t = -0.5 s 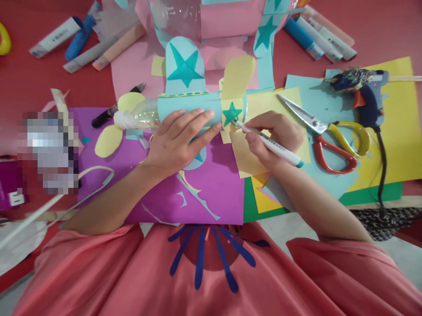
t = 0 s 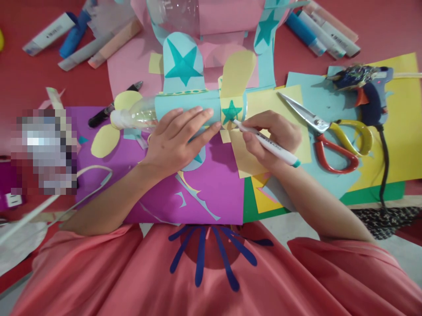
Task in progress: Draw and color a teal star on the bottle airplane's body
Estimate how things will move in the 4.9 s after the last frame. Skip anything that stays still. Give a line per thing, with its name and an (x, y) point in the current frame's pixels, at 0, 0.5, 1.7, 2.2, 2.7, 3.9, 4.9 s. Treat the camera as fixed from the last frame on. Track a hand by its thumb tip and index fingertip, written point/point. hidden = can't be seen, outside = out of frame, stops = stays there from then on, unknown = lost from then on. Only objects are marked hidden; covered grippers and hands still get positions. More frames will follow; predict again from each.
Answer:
white marker with teal end: (268, 144) (270, 145) (276, 146) (276, 147) (276, 146) (276, 146) (270, 146)

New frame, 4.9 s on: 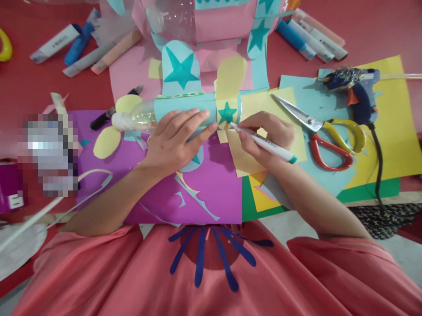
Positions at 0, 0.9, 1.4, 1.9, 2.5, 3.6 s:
blue and yellow bottle airplane: (183, 108) (185, 113) outside outside stops
white marker with teal end: (264, 144) (260, 113) outside outside (195, 148) (195, 148)
left hand: (199, 140)/(219, 127) (206, 156)/(222, 146) (208, 167)/(219, 153) (201, 145)/(208, 137) (170, 117)/(180, 119) (164, 119)/(177, 115)
right hand: (239, 132)/(238, 135) (229, 135)/(244, 105) (255, 26)/outside outside (223, 138)/(204, 133) (221, 137)/(211, 134)

